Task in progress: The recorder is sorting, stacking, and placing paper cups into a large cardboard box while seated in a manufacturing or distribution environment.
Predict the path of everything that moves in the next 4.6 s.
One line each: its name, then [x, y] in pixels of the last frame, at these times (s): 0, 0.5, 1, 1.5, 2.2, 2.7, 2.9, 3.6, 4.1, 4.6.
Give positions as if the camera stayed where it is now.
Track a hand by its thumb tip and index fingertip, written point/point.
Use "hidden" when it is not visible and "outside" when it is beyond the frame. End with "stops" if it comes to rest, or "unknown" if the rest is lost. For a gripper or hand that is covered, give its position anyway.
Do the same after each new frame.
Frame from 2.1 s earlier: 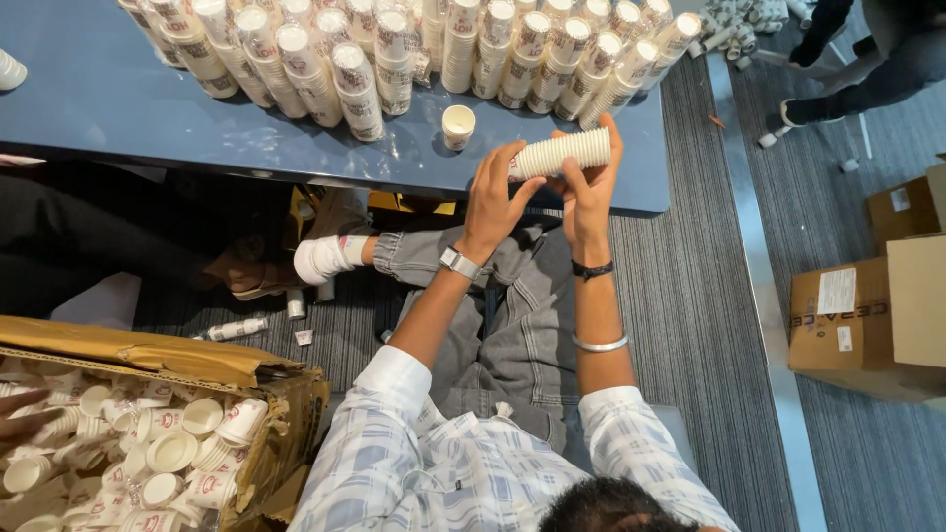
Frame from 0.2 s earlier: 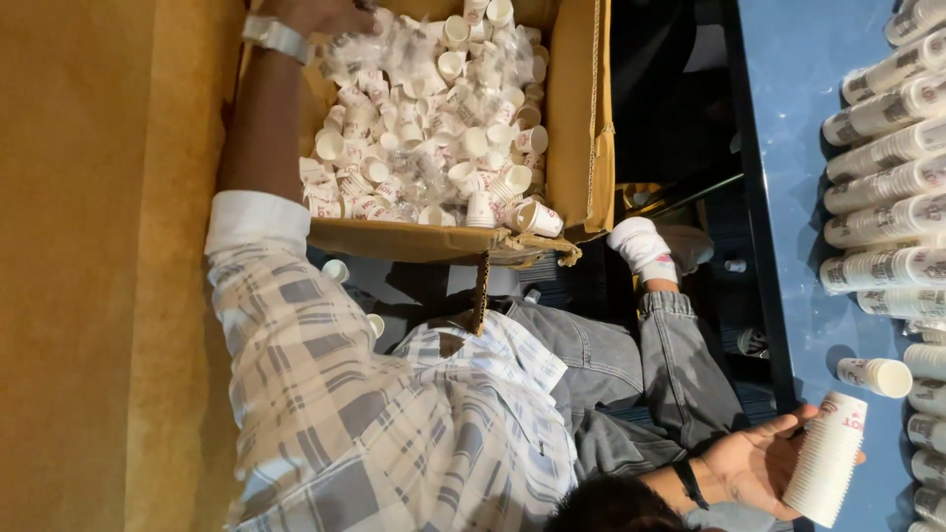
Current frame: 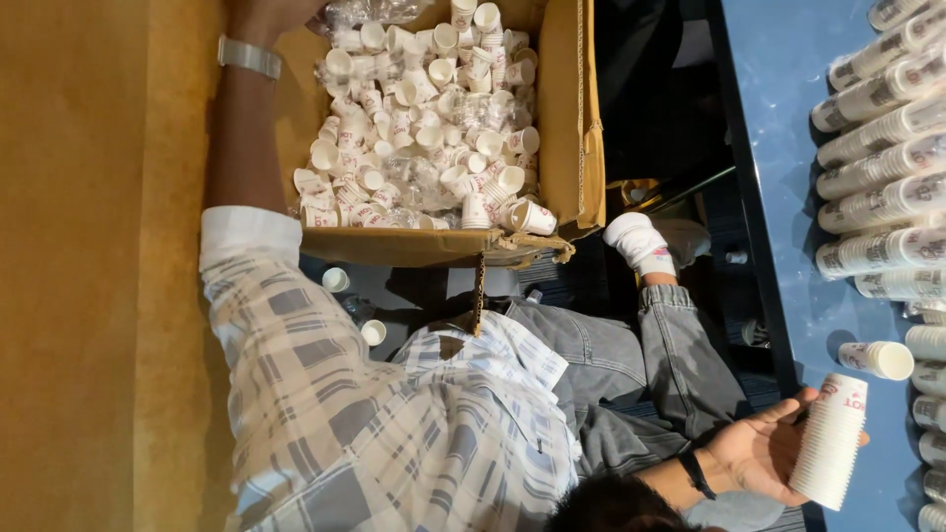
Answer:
tall stack of white paper cups: [831, 439] outside [908, 526] outside outside outside outside outside outside outside
clear plastic sleeve: [362, 12] [818, 340] [829, 444] [850, 458] [855, 459] [852, 460] [860, 463] [858, 517] [873, 486] [885, 437]
left hand: [352, 2]/[337, 11] [796, 307]/[796, 289] [873, 442]/[847, 431] [858, 434]/[852, 424] [867, 429]/[864, 418] [858, 438]/[853, 422] [883, 440]/[875, 426] [853, 460]/[863, 468] [837, 442]/[877, 462] [828, 516]/[841, 506]
right hand: [823, 528]/[867, 464] outside outside outside outside outside outside outside outside outside

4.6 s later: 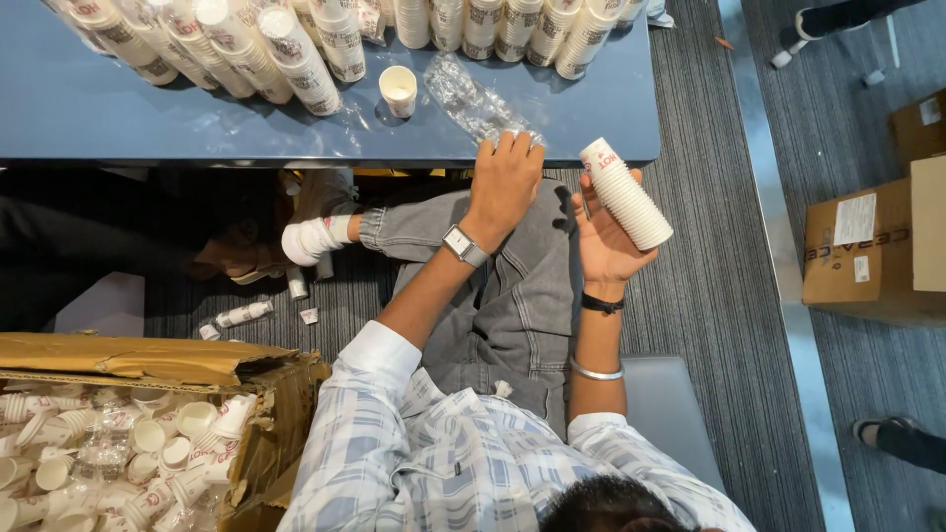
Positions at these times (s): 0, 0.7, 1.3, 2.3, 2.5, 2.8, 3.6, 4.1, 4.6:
tall stack of white paper cups: [627, 195] [580, 212] [567, 205] [563, 218] [564, 207] [562, 196] [543, 192] stops
clear plastic sleeve: [476, 103] [469, 111] [479, 107] [495, 105] [504, 105] [510, 93] [496, 108] [518, 105] [472, 111]
left hand: [543, 167]/[532, 156] [503, 137]/[506, 126] [513, 162]/[509, 159] [506, 148]/[501, 143] [503, 150]/[502, 144] [501, 156]/[503, 148] [523, 169]/[519, 159] [524, 181]/[522, 169] [527, 189]/[526, 179]
right hand: [662, 234]/[633, 172] [624, 255]/[584, 186] [605, 243]/[568, 180] [584, 234]/[559, 197] [617, 245]/[563, 180] [603, 237]/[566, 171] [567, 247]/[555, 159] [556, 230]/[543, 169] [559, 241]/[548, 165]

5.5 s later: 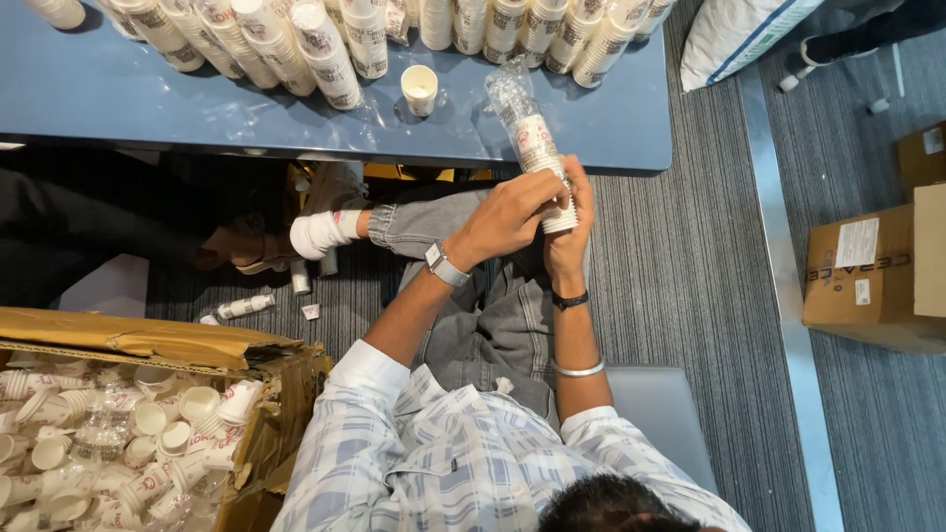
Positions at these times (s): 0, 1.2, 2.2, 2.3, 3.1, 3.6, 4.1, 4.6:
tall stack of white paper cups: [545, 173] [537, 177] [514, 179] [512, 179] [529, 201] [524, 197] [525, 202] [532, 205]
clear plastic sleeve: [520, 118] [524, 126] [532, 139] [530, 138] [561, 154] [558, 136] [564, 127] [621, 102]
left hand: [556, 210]/[558, 197] [531, 174]/[539, 169] [501, 164]/[520, 183] [496, 162]/[521, 183] [508, 185]/[543, 200] [508, 185]/[549, 196] [509, 194]/[538, 209] [516, 197]/[550, 211]
right hand: [551, 196]/[569, 167] [536, 202]/[551, 177] [534, 192]/[531, 194] [527, 193]/[526, 187] [584, 141]/[585, 141] [559, 136]/[572, 107] [560, 134]/[571, 115] [614, 94]/[626, 90]

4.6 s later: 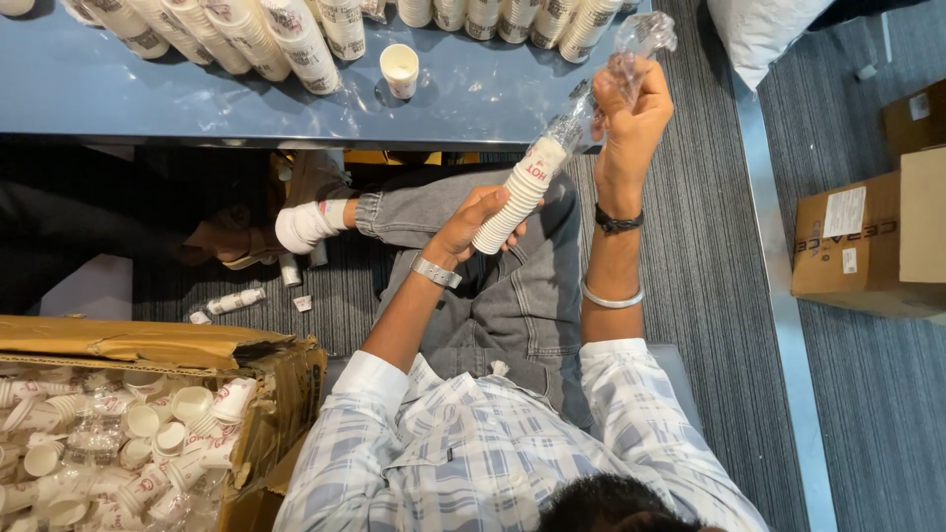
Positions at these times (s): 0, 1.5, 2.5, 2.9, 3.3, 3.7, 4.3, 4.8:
tall stack of white paper cups: [519, 195] [509, 180] [507, 177] [506, 171] [501, 169] [522, 167] [532, 171] [539, 164]
clear plastic sleeve: [606, 86] [549, 88] [550, 95] [554, 99] [529, 87] [524, 103] [532, 124] [538, 135]
left hand: [502, 188]/[537, 201] [490, 161]/[519, 164] [490, 156]/[512, 164] [488, 154]/[510, 159] [486, 151]/[502, 160] [504, 156]/[497, 158] [526, 186]/[520, 178] [533, 188]/[525, 185]
right hand: [599, 77]/[611, 73] [522, 170]/[532, 158] [546, 151]/[548, 143] [524, 166]/[529, 164] [479, 240]/[510, 151] [522, 209]/[544, 145] [533, 196]/[551, 159] [536, 190]/[559, 169]

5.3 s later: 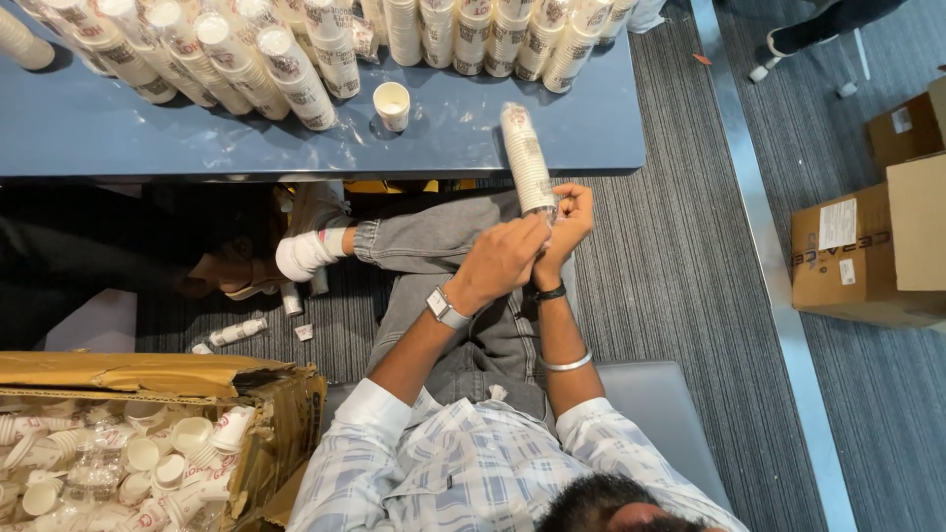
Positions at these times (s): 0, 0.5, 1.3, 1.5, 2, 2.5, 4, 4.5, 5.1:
tall stack of white paper cups: [528, 161] [519, 162] [512, 133] [525, 120] [583, 120] [619, 38] [607, 41] stops
clear plastic sleeve: [528, 166] [522, 179] [512, 133] [525, 120] [583, 120] [619, 38] [607, 41] stops
short stack of white paper cups: [392, 105] [392, 105] [392, 105] [392, 105] [392, 105] [392, 105] [450, 130] stops
left hand: [541, 246]/[539, 237] [519, 223]/[517, 141] [504, 162]/[510, 119] [496, 112]/[488, 102] [510, 140]/[513, 142] [433, 124]/[389, 85] [461, 128]/[470, 109] [452, 124]/[468, 111] [450, 125]/[468, 113]
right hand: [547, 203]/[557, 193] [544, 195]/[550, 164] [512, 135]/[524, 118] [579, 135]/[607, 88] [555, 136]/[585, 115] [582, 82]/[616, 56] [488, 144]/[488, 126] [518, 115]/[514, 104] [469, 138]/[469, 130]

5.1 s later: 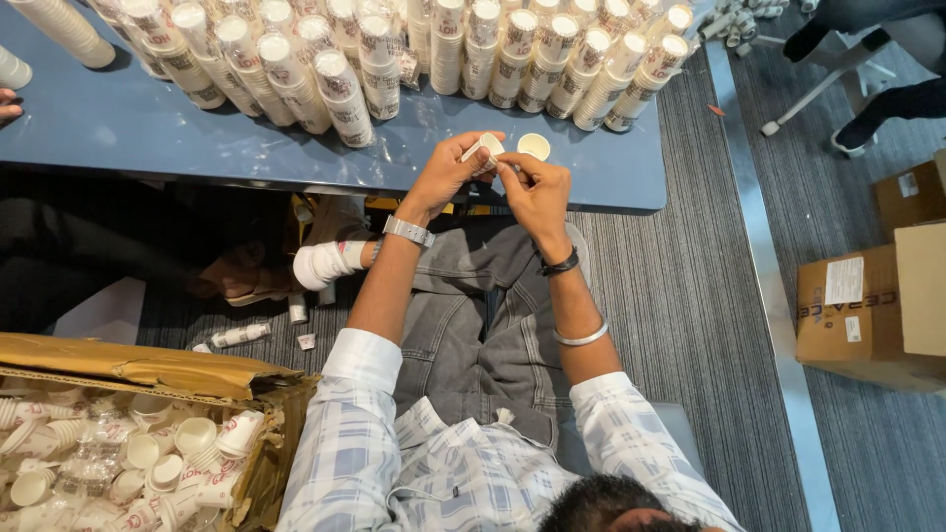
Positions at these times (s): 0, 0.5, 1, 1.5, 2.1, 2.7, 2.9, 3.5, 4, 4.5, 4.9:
short stack of white paper cups: [482, 152] [479, 154] [528, 158] stops
single white paper cup: hidden hidden [517, 134] [547, 135] [542, 136] [520, 165] stops
left hand: [487, 148]/[502, 138] [485, 146]/[499, 136] [468, 136]/[496, 131] [466, 134]/[496, 134] [469, 133]/[496, 133] [447, 138]/[440, 128] [203, 240]/[198, 197] [43, 488]/outside [122, 494]/[83, 484] [136, 502]/[126, 477] [119, 498]/[121, 494]
right hand: [503, 161]/[504, 154] [543, 164]/[537, 152] [532, 150]/[533, 137] [526, 160]/[542, 119] [545, 146]/[548, 130] [473, 200]/[479, 183] [437, 248]/[437, 226] [434, 264]/[437, 249] stops

